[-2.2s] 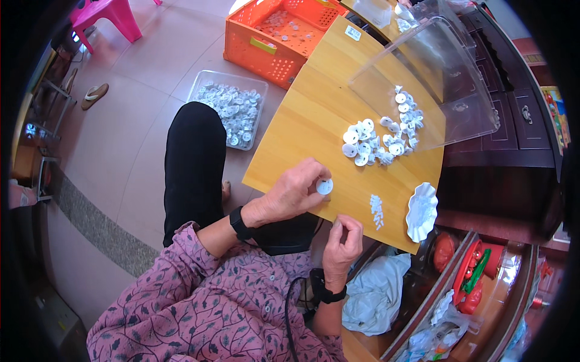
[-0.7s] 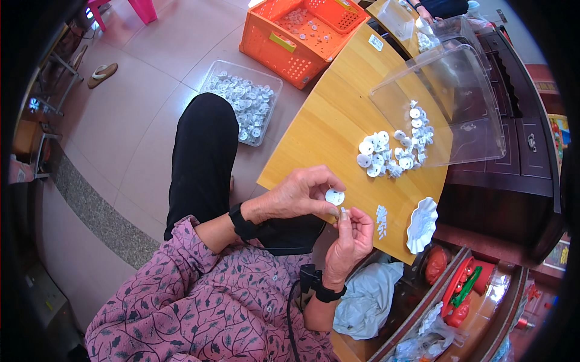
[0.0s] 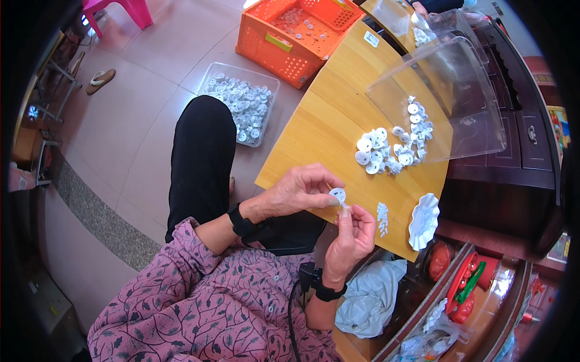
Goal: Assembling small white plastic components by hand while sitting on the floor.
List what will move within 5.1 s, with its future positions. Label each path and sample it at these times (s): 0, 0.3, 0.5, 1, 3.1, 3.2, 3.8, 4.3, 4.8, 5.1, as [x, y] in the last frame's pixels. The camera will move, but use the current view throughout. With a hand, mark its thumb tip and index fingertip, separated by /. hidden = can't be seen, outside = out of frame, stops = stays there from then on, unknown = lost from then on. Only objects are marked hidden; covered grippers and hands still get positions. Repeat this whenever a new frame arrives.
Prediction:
white round plastic part: [337, 195] [336, 199] [332, 198] [333, 197] [329, 198] [329, 197] [328, 197] [327, 199] [303, 148] hidden
left hand: [332, 202]/[340, 187] [328, 211]/[342, 192] [329, 211]/[342, 191] [327, 214]/[341, 190] [326, 218]/[339, 193] [326, 218]/[339, 193] [326, 215]/[339, 192] [323, 216]/[337, 194] [303, 163]/[310, 142] [264, 116]/[244, 110]
right hand: [346, 210]/[352, 206] [343, 209]/[348, 206] [341, 207]/[346, 205] [337, 207]/[344, 205] [333, 209]/[336, 212] [332, 209]/[336, 212] [333, 206]/[332, 209] [330, 207]/[330, 211] [328, 208]/[327, 210] [327, 216]/[326, 216]

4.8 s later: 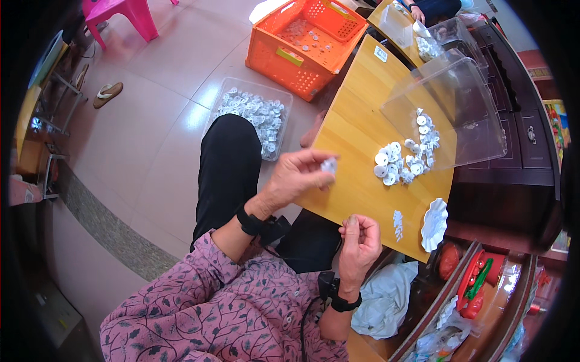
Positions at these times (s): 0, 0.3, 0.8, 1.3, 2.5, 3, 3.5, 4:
white round plastic part: [390, 179] [390, 179] [390, 179] [390, 179] [350, 212] stops
left hand: [329, 179]/[334, 159] [287, 134]/[264, 126] [327, 179]/[330, 165] [346, 206]/[349, 200] [346, 213]/[354, 200] [345, 212]/[350, 198] [346, 211]/[351, 197] [348, 213]/[354, 201]
right hand: [353, 219]/[352, 220] [351, 226]/[350, 226] [362, 235]/[362, 235] [379, 227]/[387, 215] [357, 224]/[356, 215] [391, 250]/[397, 241] [381, 248]/[388, 241] [380, 236]/[378, 234]

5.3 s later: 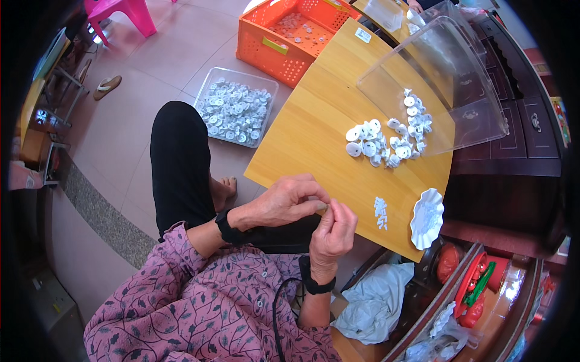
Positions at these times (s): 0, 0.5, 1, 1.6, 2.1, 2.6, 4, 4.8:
left hand: [321, 207]/[325, 201] [322, 207]/[327, 200] [322, 207]/[326, 201] [318, 207]/[329, 195] [316, 202]/[330, 179] [316, 204]/[329, 182] [319, 208]/[318, 204] [315, 205]/[329, 179]

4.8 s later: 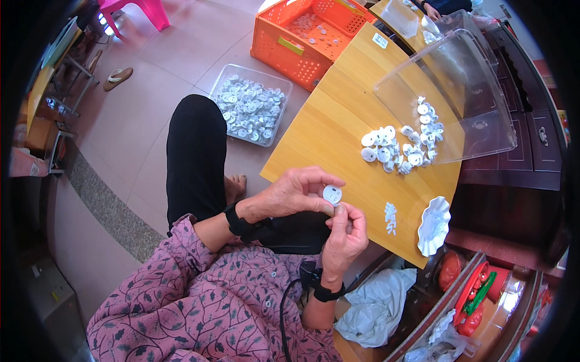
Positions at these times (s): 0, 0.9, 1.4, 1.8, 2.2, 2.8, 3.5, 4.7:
white round plastic part: [333, 194] [335, 197] [332, 201] [332, 202] [332, 204] [278, 118] hidden hidden
white round plastic part: [369, 155] [369, 155] [369, 155] [369, 155] [369, 155] [369, 155] [369, 155] [345, 180]
left hand: [329, 207]/[344, 183] [329, 211]/[340, 186] [328, 216]/[339, 192] [329, 215]/[338, 193] [329, 215]/[338, 194] [281, 124]/[282, 108] [356, 164]/[361, 151] [346, 181]/[346, 172]
right hand: [341, 207]/[340, 208] [341, 205]/[340, 209] [338, 208]/[339, 211] [339, 210]/[338, 211] [340, 210]/[338, 213] [335, 215]/[335, 215] [372, 226]/[374, 225] [377, 247]/[386, 239]

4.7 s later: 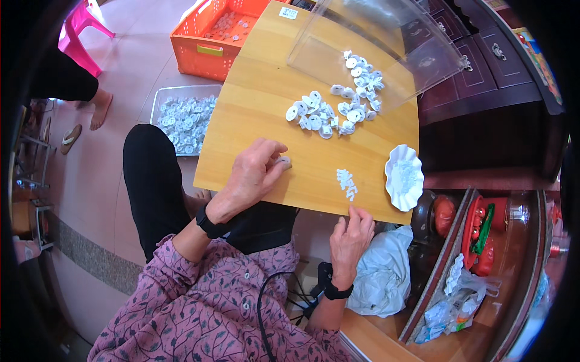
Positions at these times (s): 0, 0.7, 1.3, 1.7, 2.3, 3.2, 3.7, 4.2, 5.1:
white round plastic part: [283, 162] [284, 171] [287, 174] [292, 178] stops
left hand: [284, 163]/[280, 154] [280, 174]/[289, 161] [281, 179]/[292, 162] [281, 185]/[293, 168] [279, 187]/[289, 171] [281, 192]/[289, 173] stops
right hand: [346, 219]/[353, 208] [331, 209]/[333, 206] [300, 185]/[301, 182] [302, 185]/[303, 183] [301, 187]/[301, 187] [293, 188]/[298, 189] stops

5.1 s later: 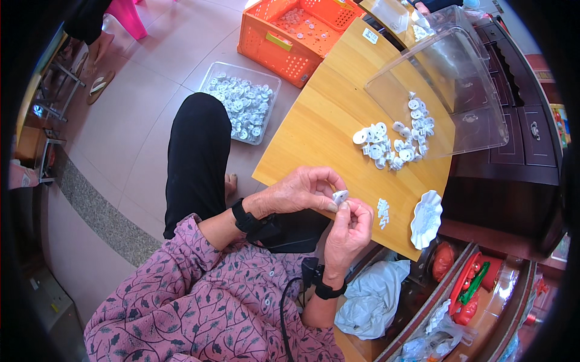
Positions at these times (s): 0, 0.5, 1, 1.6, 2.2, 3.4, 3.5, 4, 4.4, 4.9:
white round plastic part: [360, 138] [360, 138] [360, 138] [360, 138] [360, 138] [360, 138] [360, 138] [360, 138] [360, 138] [350, 144]
left hand: [334, 208]/[344, 190] [334, 206]/[343, 189] [335, 204]/[343, 188] [334, 204]/[342, 188] [333, 204]/[341, 188] [333, 205]/[340, 189] [331, 203]/[338, 187] [258, 106]/[250, 96] [293, 137]/[290, 125] [315, 165]/[315, 157]
right hand: [345, 205]/[346, 207] [344, 206]/[346, 205] [345, 204]/[348, 206] [344, 204]/[348, 205] [343, 205]/[344, 207] [342, 205]/[342, 207] [341, 205]/[342, 207] [339, 210]/[340, 210] [355, 193]/[365, 174] [361, 174]/[359, 146]

